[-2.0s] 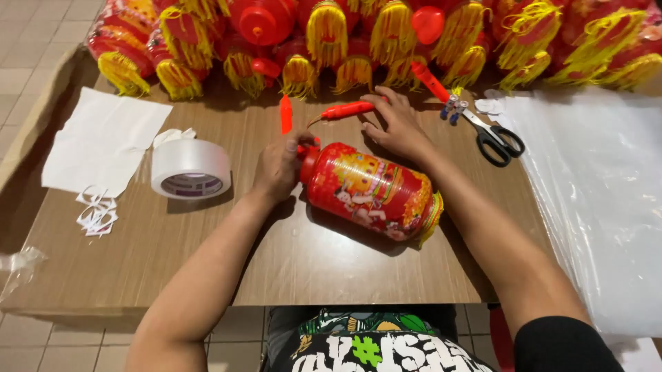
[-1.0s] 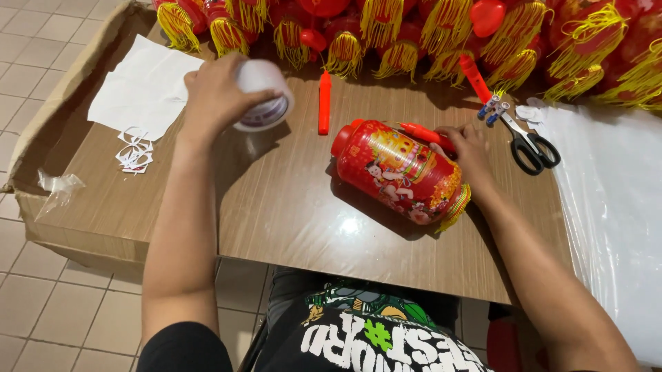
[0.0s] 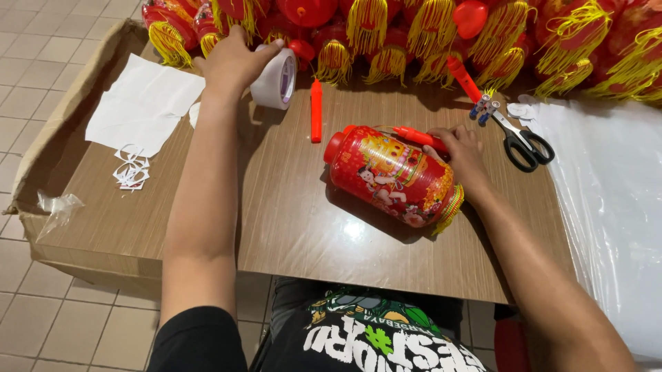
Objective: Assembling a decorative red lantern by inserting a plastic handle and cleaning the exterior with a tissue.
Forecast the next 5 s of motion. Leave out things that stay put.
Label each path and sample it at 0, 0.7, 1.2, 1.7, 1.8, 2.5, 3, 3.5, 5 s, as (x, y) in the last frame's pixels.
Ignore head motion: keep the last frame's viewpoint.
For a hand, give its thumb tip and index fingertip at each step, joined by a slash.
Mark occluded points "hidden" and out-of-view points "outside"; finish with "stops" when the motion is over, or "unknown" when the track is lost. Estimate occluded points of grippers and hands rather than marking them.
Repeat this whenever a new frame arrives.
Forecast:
red decorated lantern with yellow tassel: (393, 177) (393, 177) (402, 159) (348, 131) (345, 123) (346, 133) stops
red plastic handle tube: (424, 139) (434, 131) (440, 122) (422, 143) (429, 139) (463, 191) (435, 187) (433, 185) (429, 181)
small red handle cap: (400, 131) (409, 119) (431, 100) (409, 119) (415, 115) (425, 189) (403, 182) (401, 178) hidden
left hand: (280, 40)/(249, 45) (308, 128)/(299, 113) (398, 228)/(404, 192) (366, 180)/(368, 161) (355, 169)/(357, 156) (432, 209)/(430, 181) (416, 193)/(413, 176) (410, 185)/(408, 173) (405, 177)/(383, 188)
right hand: (425, 147)/(429, 133) (437, 145)/(440, 126) (442, 141)/(447, 133) (422, 159)/(427, 151) (428, 156)/(435, 146) (471, 192)/(460, 186) (442, 185)/(432, 192) (444, 183)/(439, 197) (425, 188)/(419, 175)

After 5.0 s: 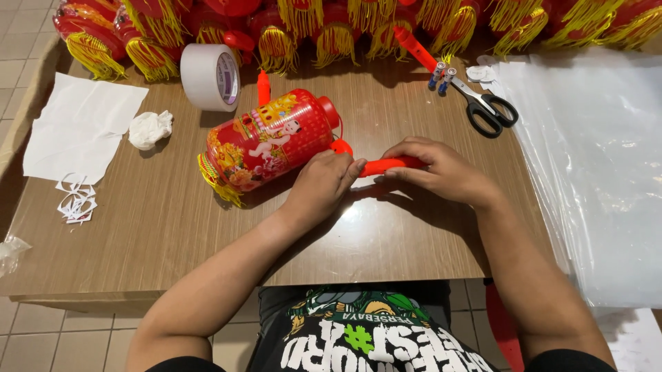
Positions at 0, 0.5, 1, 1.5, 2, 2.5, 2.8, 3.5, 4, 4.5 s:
red plastic handle tube: (391, 165) (389, 173) (420, 137) (392, 153) (364, 145) (364, 145) (367, 148) (366, 151) stops
small red handle cap: hidden hidden (369, 180) (362, 215) stops
pair of blue and silver batteries: (441, 80) (441, 80) (441, 80) (441, 80) (441, 80) (436, 83) (415, 83) (388, 122) (386, 126) (382, 125)
left hand: (365, 166)/(347, 179) (366, 169)/(344, 182) (376, 174)/(360, 183) (372, 181)/(361, 151) (363, 173)/(359, 158) (362, 174)/(358, 158) (363, 177)/(358, 156) (362, 178)/(361, 156) (362, 178)/(361, 156) (362, 180)/(359, 162)
right hand: (388, 174)/(381, 161) (390, 174)/(382, 177) (418, 155)/(416, 133) (386, 172)/(389, 151) (445, 53)/(452, 46) (429, 76)/(438, 69) (415, 76)/(415, 61) (382, 128)/(376, 107) (380, 136)/(371, 114) (365, 130)/(362, 102)

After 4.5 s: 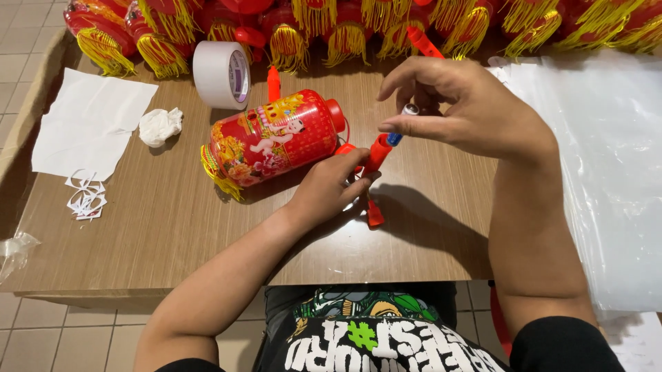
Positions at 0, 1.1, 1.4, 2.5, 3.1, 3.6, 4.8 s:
red plastic handle tube: (378, 154) (368, 144) (370, 146) (426, 124) (404, 164) (398, 175) (392, 164)
small red handle cap: (374, 215) (374, 215) (374, 215) (378, 219) (362, 162) (361, 175) (358, 163)
pair of blue and silver batteries: (401, 125) (374, 124) hidden hidden hidden hidden hidden
left hand: (375, 179)/(371, 162) (368, 169)/(368, 148) (366, 169)/(369, 149) (374, 225)/(388, 212) (367, 177)/(362, 160) (369, 181)/(367, 172) (360, 153)/(353, 177)
right hand: (385, 131)/(382, 102) (405, 113)/(372, 121) (404, 119)/(371, 122) (419, 117)/(412, 111) (392, 177)/(384, 170) (392, 188)/(378, 170) (382, 179)/(371, 157)

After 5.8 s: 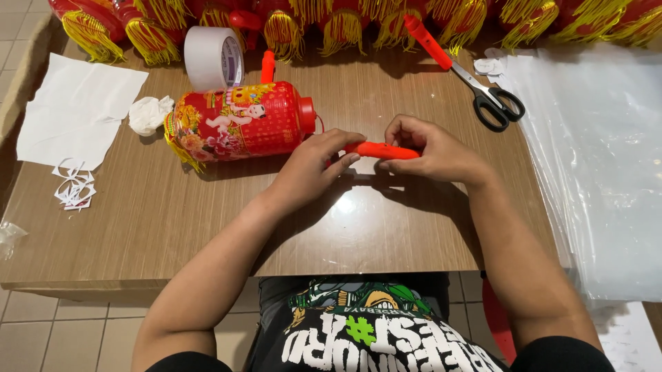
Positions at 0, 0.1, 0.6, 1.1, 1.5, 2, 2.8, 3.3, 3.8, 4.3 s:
red plastic handle tube: (387, 151) (387, 147) (386, 151) (385, 142) (384, 148) (383, 144) (384, 137) (383, 142) stops
small red handle cap: (351, 148) (349, 145) (347, 151) (346, 142) (348, 147) (344, 139) (343, 135) (345, 138) (343, 142) (342, 143)
left hand: (359, 154)/(365, 138) (356, 150)/(362, 135) (342, 137)/(338, 162) (350, 141)/(355, 135) (356, 153)/(361, 140) (350, 147)/(356, 132) (349, 140)/(353, 127) (357, 150)/(361, 131) (353, 147)/(356, 135) (353, 148)/(354, 143)
right hand: (384, 171)/(385, 147) (386, 163)/(383, 140) (380, 164)/(373, 146) (382, 154)/(377, 138) (385, 149)/(376, 149) (382, 159)/(375, 144) (385, 152)/(379, 139) (389, 143)/(386, 156) (388, 143)/(381, 149) (386, 148)/(381, 149)

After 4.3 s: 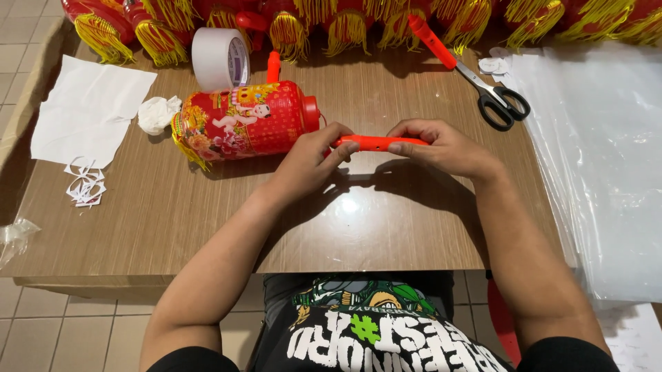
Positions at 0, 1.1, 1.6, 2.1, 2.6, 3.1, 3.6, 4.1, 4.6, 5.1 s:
red decorated lantern with yellow tassel: (246, 122) (246, 122) (246, 122) (243, 123) (259, 121) (306, 108) (322, 114) (321, 119) stops
red plastic handle tube: (390, 144) (393, 150) (392, 151) (405, 140) (431, 98) (449, 91) (440, 101) (423, 102) (435, 94) (434, 94)
small red handle cap: (345, 142) (349, 149) (351, 149) (376, 115) (414, 56) (434, 44) (429, 63) (416, 55) (423, 53) (423, 53)
left hand: (356, 146)/(357, 141) (363, 157)/(364, 139) (365, 157)/(363, 145) (337, 143)/(328, 100) (296, 158)/(283, 88) (326, 151)/(297, 74) (317, 120)/(292, 63) (298, 94)/(298, 66) (301, 96)/(307, 76) (302, 90)/(312, 77)
right hand: (389, 146)/(384, 147) (395, 152)/(388, 148) (396, 152)/(387, 157) (411, 143)/(385, 142) (433, 94)/(417, 101) (450, 83)/(442, 92) (441, 87)/(425, 91) (432, 94)/(408, 87) (438, 82)/(422, 90) (438, 82)/(423, 92)

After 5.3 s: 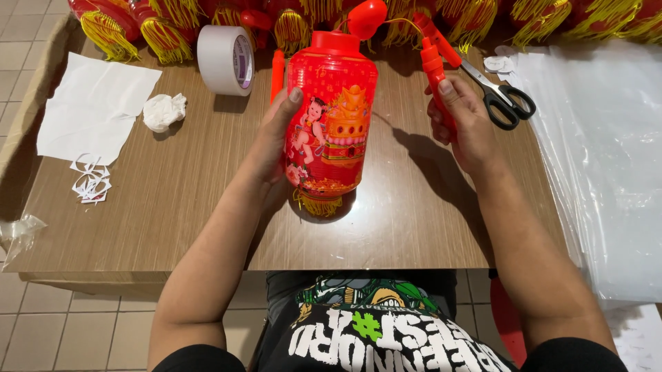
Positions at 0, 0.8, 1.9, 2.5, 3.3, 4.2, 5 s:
red decorated lantern with yellow tassel: (328, 119) (338, 112) (321, 90) (325, 92) (315, 93) (347, 99) (390, 156)
red plastic handle tube: (440, 91) (446, 91) (466, 91) (459, 95) (440, 96) (434, 104) hidden
small red handle cap: (429, 51) (436, 49) (473, 48) (464, 51) (442, 54) (436, 63) hidden
left hand: (306, 84)/(316, 72) (334, 125)/(303, 67) (341, 128)/(343, 110) (333, 114)/(379, 117) (335, 118)/(367, 104) (368, 159)/(384, 137) (377, 186)/(352, 151)
right hand: (443, 79)/(428, 91) (450, 75)/(433, 91) (493, 64)/(450, 107) (479, 66)/(444, 106) (448, 81)/(428, 104) (429, 93)/(407, 89) (419, 83)/(378, 94)

